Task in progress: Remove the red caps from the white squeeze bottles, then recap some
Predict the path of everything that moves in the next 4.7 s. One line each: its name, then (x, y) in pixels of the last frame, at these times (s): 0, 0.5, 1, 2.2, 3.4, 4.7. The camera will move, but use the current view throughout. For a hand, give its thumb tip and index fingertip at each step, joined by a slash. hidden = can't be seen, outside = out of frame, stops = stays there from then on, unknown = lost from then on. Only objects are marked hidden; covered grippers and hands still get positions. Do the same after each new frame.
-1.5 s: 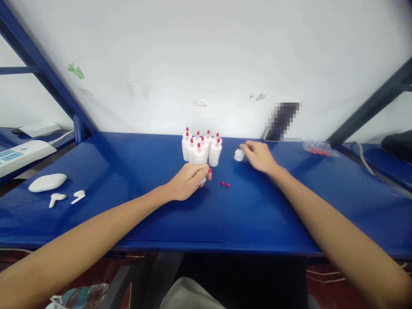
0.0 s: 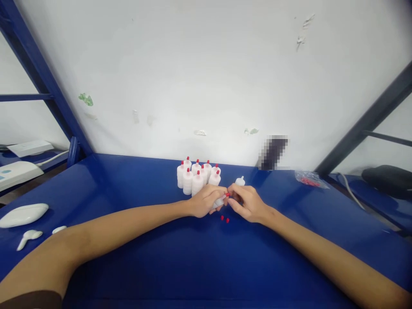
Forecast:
white nozzle lid: (220, 202) (221, 204) (227, 198) (225, 201) (242, 180) (244, 180)
small red cap: (227, 195) (228, 198) hidden (230, 221) stops
left hand: (226, 191)/(224, 205) (229, 196)/(227, 206) (231, 194)/(232, 203) (229, 193)/(228, 206) (221, 207)/(220, 214) (225, 199)/(236, 195)
right hand: (227, 200)/(231, 201) (228, 198)/(232, 206) (232, 187)/(239, 199) (238, 213)/(241, 214) (247, 174)/(245, 173) (228, 194)/(233, 208)

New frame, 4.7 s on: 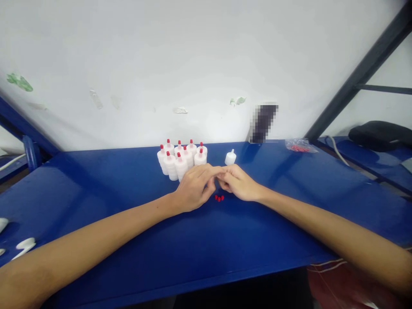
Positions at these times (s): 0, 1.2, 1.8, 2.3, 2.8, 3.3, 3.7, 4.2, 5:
white nozzle lid: hidden (211, 183) (211, 184) (212, 179) (235, 148) (231, 152) stops
small red cap: hidden hidden hidden hidden (215, 174) (219, 174) (222, 174) (223, 181) (223, 189)
left hand: (211, 179)/(222, 172) (213, 174)/(221, 174) (213, 175)/(222, 172) (215, 178)/(222, 171) (211, 177)/(220, 171) (225, 187)/(227, 173) (226, 188)/(222, 174) (216, 181)/(222, 180) (218, 177)/(224, 177)
right hand: (214, 172)/(220, 187) (222, 184)/(232, 190) (227, 189)/(224, 194) (225, 183)/(223, 184) (243, 145)/(243, 153) (237, 151)/(237, 157) (219, 179)/(227, 181) (224, 167)/(237, 179) (229, 191)/(229, 194)

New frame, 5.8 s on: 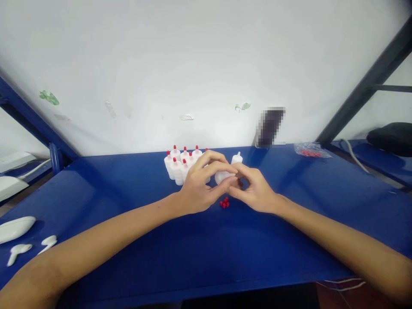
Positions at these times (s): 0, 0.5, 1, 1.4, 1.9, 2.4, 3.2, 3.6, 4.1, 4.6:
white nozzle lid: (223, 178) (229, 176) (243, 151) (240, 154) (238, 160) stops
white nozzle lid: hidden hidden (208, 156) (208, 156) (208, 156) (206, 187) (206, 196) (201, 196) (201, 205) (203, 214)
white nozzle lid: hidden hidden hidden hidden hidden (205, 194) (205, 204) (196, 199) (196, 209) (196, 209)
white nozzle lid: hidden hidden hidden hidden hidden (206, 198) (205, 209) (193, 201) hidden hidden
white nozzle lid: hidden hidden hidden hidden hidden (206, 203) (205, 215) hidden hidden hidden
white nozzle lid: hidden hidden hidden hidden hidden (206, 206) (205, 219) hidden hidden hidden
small red cap: hidden hidden (207, 150) (207, 150) (207, 151) (207, 179) (209, 187) (206, 189) (211, 201) (220, 199)
left hand: (234, 179)/(237, 174) (232, 171)/(227, 167) (208, 204)/(212, 200) (205, 217)/(191, 219) (199, 202)/(184, 212) (198, 199)/(203, 188) (208, 206)/(211, 189) (206, 205)/(211, 195) (210, 214)/(205, 210) (207, 218)/(205, 211)
right hand: (224, 187)/(222, 177) (225, 184)/(224, 171) (239, 156)/(241, 151) (237, 158)/(238, 154) (212, 168)/(207, 158) (207, 188)/(206, 183) (211, 196)/(214, 191) (207, 198)/(210, 193) (206, 208)/(211, 207) (226, 176)/(242, 189)

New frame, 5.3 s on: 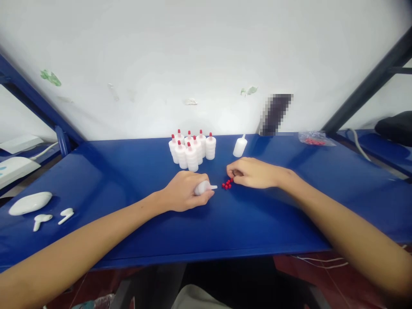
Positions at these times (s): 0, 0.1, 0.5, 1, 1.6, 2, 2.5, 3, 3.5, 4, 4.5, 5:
white nozzle lid: (204, 187) (204, 188) (204, 187) (213, 180) (243, 152) (239, 150) stops
white nozzle lid: (199, 190) (199, 191) (198, 188) (201, 184) (204, 181) (205, 183) (203, 180) (200, 182) (203, 184) (203, 181) (202, 186) (203, 181)
left hand: (212, 192)/(203, 192) (213, 193)/(205, 192) (213, 192)/(206, 193) (217, 194)/(206, 189) (209, 183)/(212, 184) (210, 186)/(212, 186) (209, 180)/(209, 185) (205, 183)/(207, 185) (207, 187)/(210, 186) (208, 184)/(210, 181) (207, 189)/(204, 190) (205, 179)/(215, 170)
right hand: (238, 178)/(240, 182) (238, 179)/(238, 183) (235, 184)/(232, 186) (218, 177)/(223, 182) (246, 147)/(249, 157) (243, 150)/(243, 154) (239, 159)/(232, 158) (242, 144)/(239, 142) (227, 158)/(227, 163) (221, 172)/(226, 173) (209, 183)/(215, 189) (226, 154)/(237, 168)

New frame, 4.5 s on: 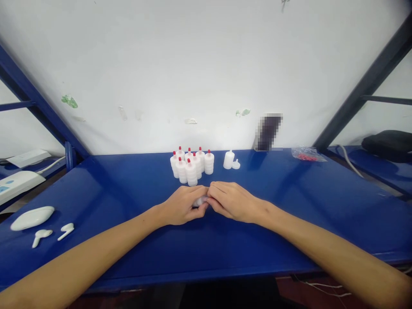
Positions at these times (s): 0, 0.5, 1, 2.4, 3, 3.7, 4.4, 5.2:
white nozzle lid: (201, 201) (202, 196) (201, 198) (241, 155) (236, 163) stops
small red cap: hidden hidden hidden (206, 194) (212, 190) (213, 187) hidden hidden
left hand: (206, 204)/(203, 205) (204, 194)/(213, 186) (207, 199)/(210, 196) (202, 196)/(206, 199) (206, 197)/(211, 193) (211, 199)/(212, 190) (210, 200)/(213, 195) (214, 205)/(215, 192)
right hand: (208, 199)/(213, 205) (223, 171)/(233, 184) (226, 189)/(234, 192) (248, 154)/(249, 161) (236, 161)/(238, 167) (211, 190)/(214, 191) (231, 189)/(241, 194) (219, 187)/(222, 192)

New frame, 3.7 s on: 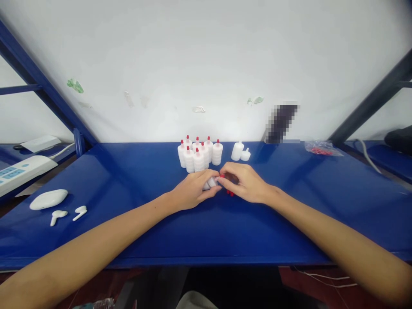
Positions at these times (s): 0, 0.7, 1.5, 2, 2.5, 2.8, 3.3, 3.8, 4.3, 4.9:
white nozzle lid: (212, 182) (212, 185) (215, 184) (248, 144) (247, 150) stops
white nozzle lid: (207, 185) (208, 187) (210, 187) (207, 183) (211, 182) (212, 180) (208, 185) (212, 200) (211, 197) (214, 189)
white nozzle lid: hidden hidden hidden hidden hidden hidden hidden hidden (205, 200) (207, 192)
small red cap: hidden hidden hidden (213, 181) (217, 181) (221, 177) (229, 176) (236, 175) (237, 181) hidden
left hand: (219, 188)/(220, 180) (218, 190)/(221, 185) (222, 194)/(223, 182) (216, 185)/(220, 171) (213, 184)/(216, 185) (216, 185)/(219, 180) (212, 189)/(215, 189) (215, 202)/(218, 202) (218, 201)/(218, 201) (219, 195)/(220, 191)
right hand: (219, 180)/(223, 181) (239, 180)/(249, 185) (228, 177)/(231, 183) (255, 140)/(253, 145) (250, 143)/(251, 146) (236, 162)/(236, 164) (222, 179)/(231, 189) (238, 177)/(241, 179) (239, 181)/(242, 183) (227, 181)/(231, 187)

